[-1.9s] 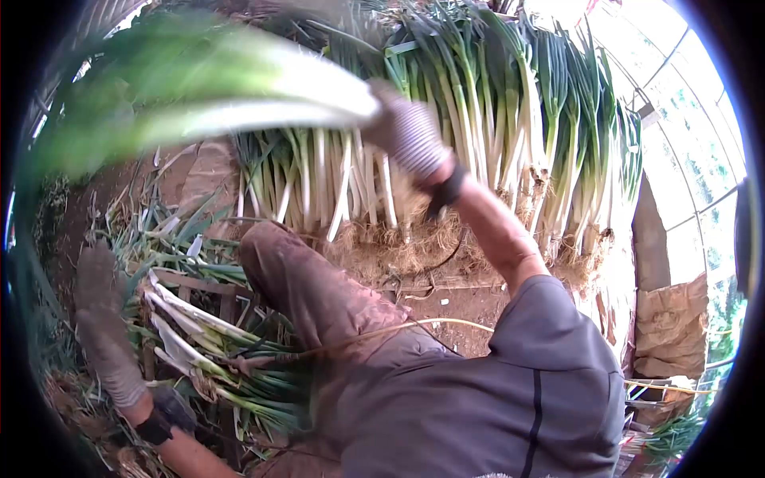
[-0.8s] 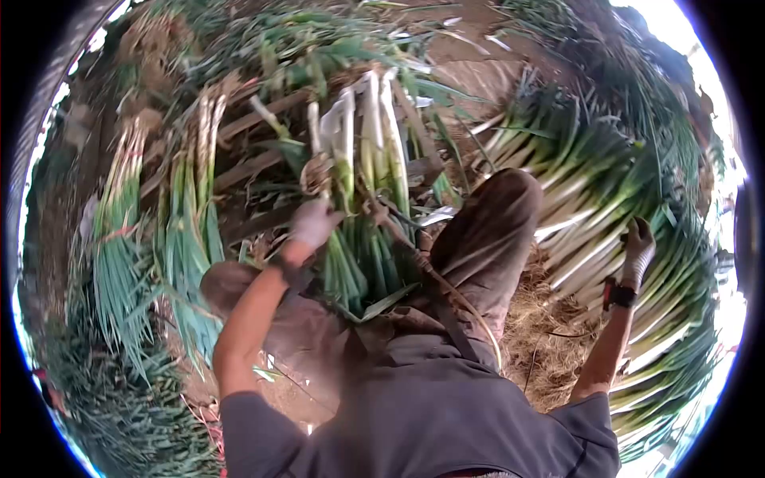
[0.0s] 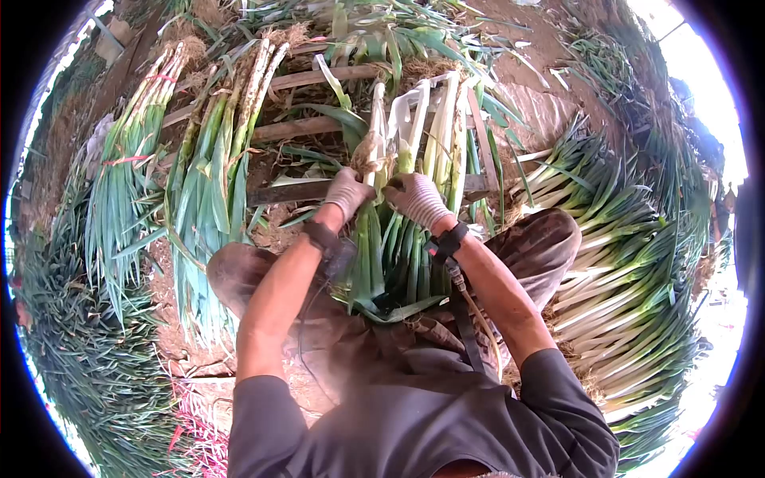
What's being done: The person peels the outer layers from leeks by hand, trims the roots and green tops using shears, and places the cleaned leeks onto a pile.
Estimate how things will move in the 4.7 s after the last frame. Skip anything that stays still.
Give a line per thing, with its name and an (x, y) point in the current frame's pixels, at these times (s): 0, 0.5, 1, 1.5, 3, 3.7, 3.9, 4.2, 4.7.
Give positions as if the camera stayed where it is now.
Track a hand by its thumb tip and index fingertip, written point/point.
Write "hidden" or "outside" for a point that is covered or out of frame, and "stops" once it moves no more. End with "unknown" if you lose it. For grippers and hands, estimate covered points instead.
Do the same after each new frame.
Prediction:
bunch of leeks with roots: (385, 197) (363, 197) (313, 177) (349, 189) (351, 195) (343, 184) (342, 182) (349, 185) (359, 186)
metal hand tool with yellow hose: (427, 219) (427, 219) (427, 219) (427, 219) (427, 219) (419, 230) (473, 205) (487, 196) (482, 207)
dry brown leaf strip: hidden hidden hidden hidden hidden hidden (392, 214) (392, 214) (382, 202)
left hand: (374, 188)/(362, 177) (367, 208)/(361, 178) (317, 160)/(308, 156) (354, 184)/(348, 174) (357, 192)/(355, 183) (356, 176)/(349, 163) (358, 173)/(349, 159) (365, 177)/(355, 158) (369, 183)/(366, 169)
right hand: (383, 189)/(391, 190) (353, 161)/(355, 163) (407, 118)/(416, 116) (385, 146)/(397, 144) (434, 36)/(439, 35) (421, 262)/(434, 221) (465, 221)/(480, 194) (473, 196)/(490, 184) (404, 201)/(428, 188)

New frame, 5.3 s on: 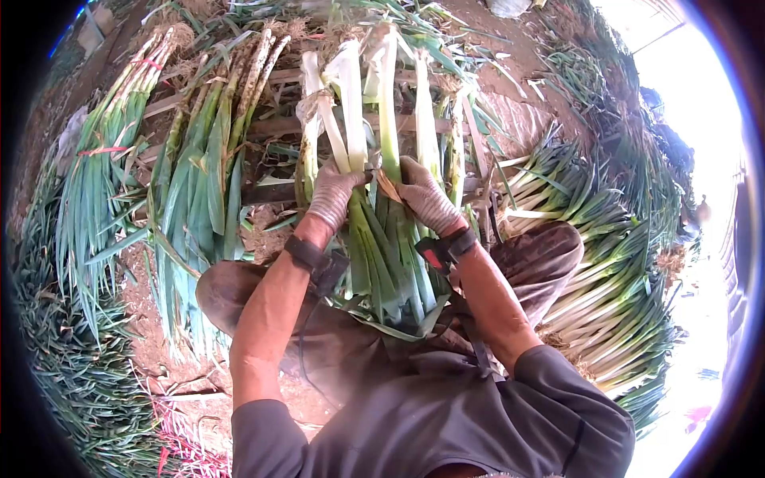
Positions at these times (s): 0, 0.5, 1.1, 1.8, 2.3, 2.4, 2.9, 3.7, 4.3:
bunch of leeks with roots: (373, 185) (374, 190) (369, 196) (375, 195) (378, 192) (378, 190) (381, 191) (382, 191) (392, 200)
left hand: (374, 172)/(365, 159) (386, 186)/(379, 174) (375, 167)/(367, 176) (382, 178)/(373, 175) (380, 184)/(372, 173) (380, 182)/(371, 170) (380, 181)/(374, 171) (388, 186)/(380, 169) (408, 206)/(394, 179)
right hand: (384, 179)/(384, 169) (386, 199)/(386, 170) (398, 226)/(407, 202) (604, 83)/(603, 84) (403, 181)/(419, 176) (402, 188)/(419, 183) (409, 206)/(419, 200) (409, 182)/(410, 170) (387, 174)/(392, 156)

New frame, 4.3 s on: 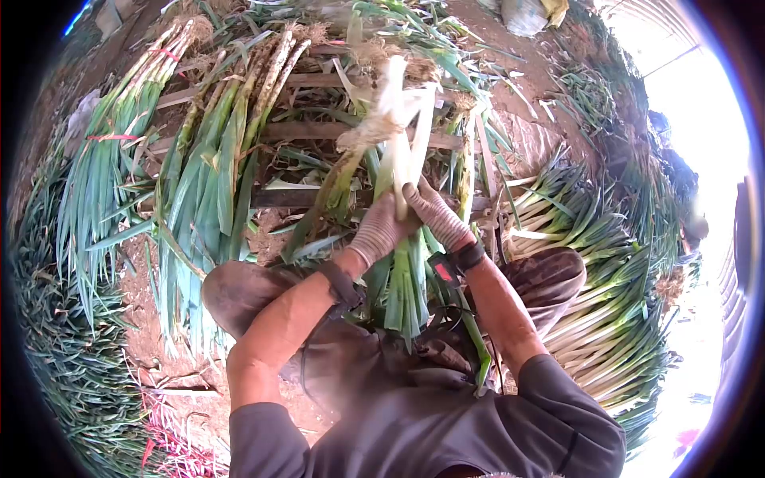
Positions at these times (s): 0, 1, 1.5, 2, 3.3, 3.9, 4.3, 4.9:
bunch of leeks with roots: (404, 215) (420, 223) (434, 236) (429, 231) (452, 236) (489, 232) (486, 229) (510, 247)
bunch of leek skins and outer leaves: (341, 179) (339, 152) (356, 153) (361, 152) (349, 126) (344, 116) (377, 133) (207, 53)
left hand: (419, 222)/(407, 194) (325, 91)/(324, 84) (395, 111)/(406, 75) (379, 68)/(382, 75) (367, 62)/(357, 53) (345, 77)/(349, 61) (380, 85)/(392, 72) outside
right hand: (402, 190)/(406, 171) (408, 240)/(428, 208) (421, 253)/(437, 213) (417, 255)/(436, 210) (437, 262)/(454, 220) (470, 259)/(471, 237) (466, 265)/(469, 229) (492, 265)/(492, 239)

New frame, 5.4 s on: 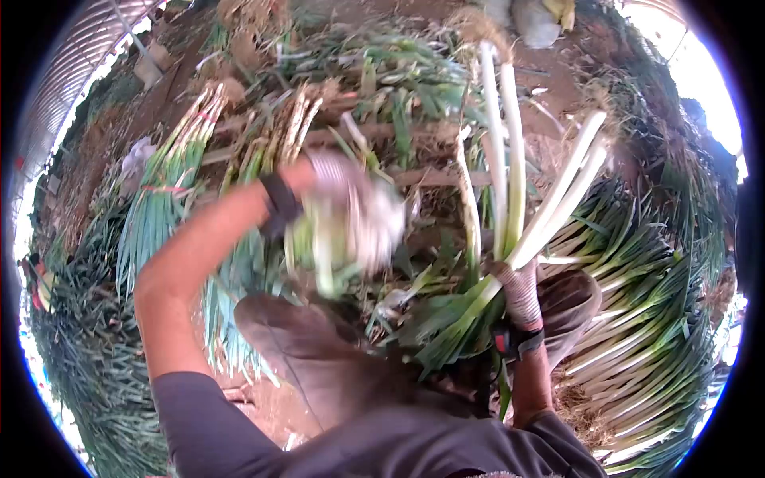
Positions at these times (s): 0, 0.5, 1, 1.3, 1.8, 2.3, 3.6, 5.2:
bunch of leeks with roots: (512, 249) (493, 239) (470, 253) (458, 260) (424, 253) (420, 263) (430, 206) (346, 69)
bunch of leek skins and outer leaves: (341, 239) (378, 17) hidden hidden hidden hidden hidden hidden
left hand: (354, 182)/(359, 178) (463, 111)/(460, 116) (316, 14)/(331, 24) (217, 2)/(226, 13) (425, 149)/(424, 118) (332, 47)/(333, 48) (437, 195)/(428, 152) (311, 117)/(260, 77)
right hand: (491, 262)/(496, 247) (472, 266)/(477, 247) (450, 283)/(455, 264) (444, 290)/(454, 256) (413, 281)/(430, 248) (413, 288)/(431, 251) (408, 230)/(431, 204) unknown

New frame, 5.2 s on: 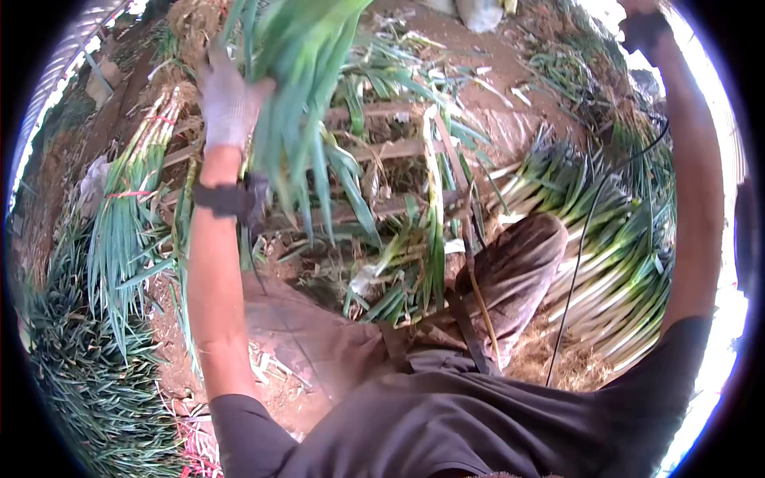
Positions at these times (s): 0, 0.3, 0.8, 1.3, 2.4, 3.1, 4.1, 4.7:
bunch of leeks with roots: (317, 42) outside (398, 181) (434, 178) (422, 190) (433, 198) (371, 210) (381, 207)
left hand: (288, 81)/(239, 51) (388, 175)/(369, 170) (405, 181)/(416, 186) (448, 167)/(441, 166) (449, 186)/(447, 183) (452, 193)/(431, 194) (388, 211)/(395, 212) (372, 194)/(349, 200)
right hand: outside (482, 87)/(493, 78) (427, 243)/(427, 249) (458, 271)/(457, 254) (457, 284)/(454, 273) (456, 275)/(456, 262) (452, 295)/(452, 246) (460, 302)/(460, 259)

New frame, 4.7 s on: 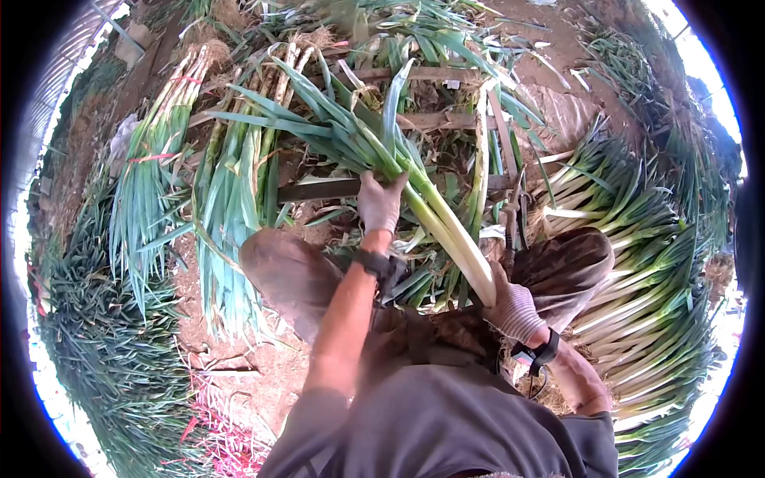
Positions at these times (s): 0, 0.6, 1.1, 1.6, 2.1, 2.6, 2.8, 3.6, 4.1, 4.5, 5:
bunch of leeks with roots: (416, 191) (422, 201) (427, 195) (542, 247) (702, 396) (656, 422) (659, 421) hidden hidden hidden hidden
single thin leek: (480, 179) (480, 179) (480, 179) (480, 179) (480, 179) (480, 179) (480, 179) (464, 184) (422, 186) (475, 210) (440, 203)
left hand: (408, 174)/(382, 177) (434, 207)/(432, 208) (405, 131)/(396, 143) (402, 139)/(418, 143) (640, 104)/(632, 98) (433, 96)/(437, 96) (406, 100)/(405, 91) (445, 227)/(440, 204) (435, 160)/(418, 158) (300, 52)/(298, 64) (440, 108)/(422, 86)
right hand: (487, 310)/(496, 262) (492, 312)/(502, 262) (499, 309)/(502, 255) (555, 289)/(557, 260) (658, 421)/(675, 424) (619, 428)/(629, 439) (641, 428)/(641, 434) (468, 175)/(476, 173) (423, 205)/(428, 189) (467, 216)/(458, 229) (434, 213)/(431, 215)

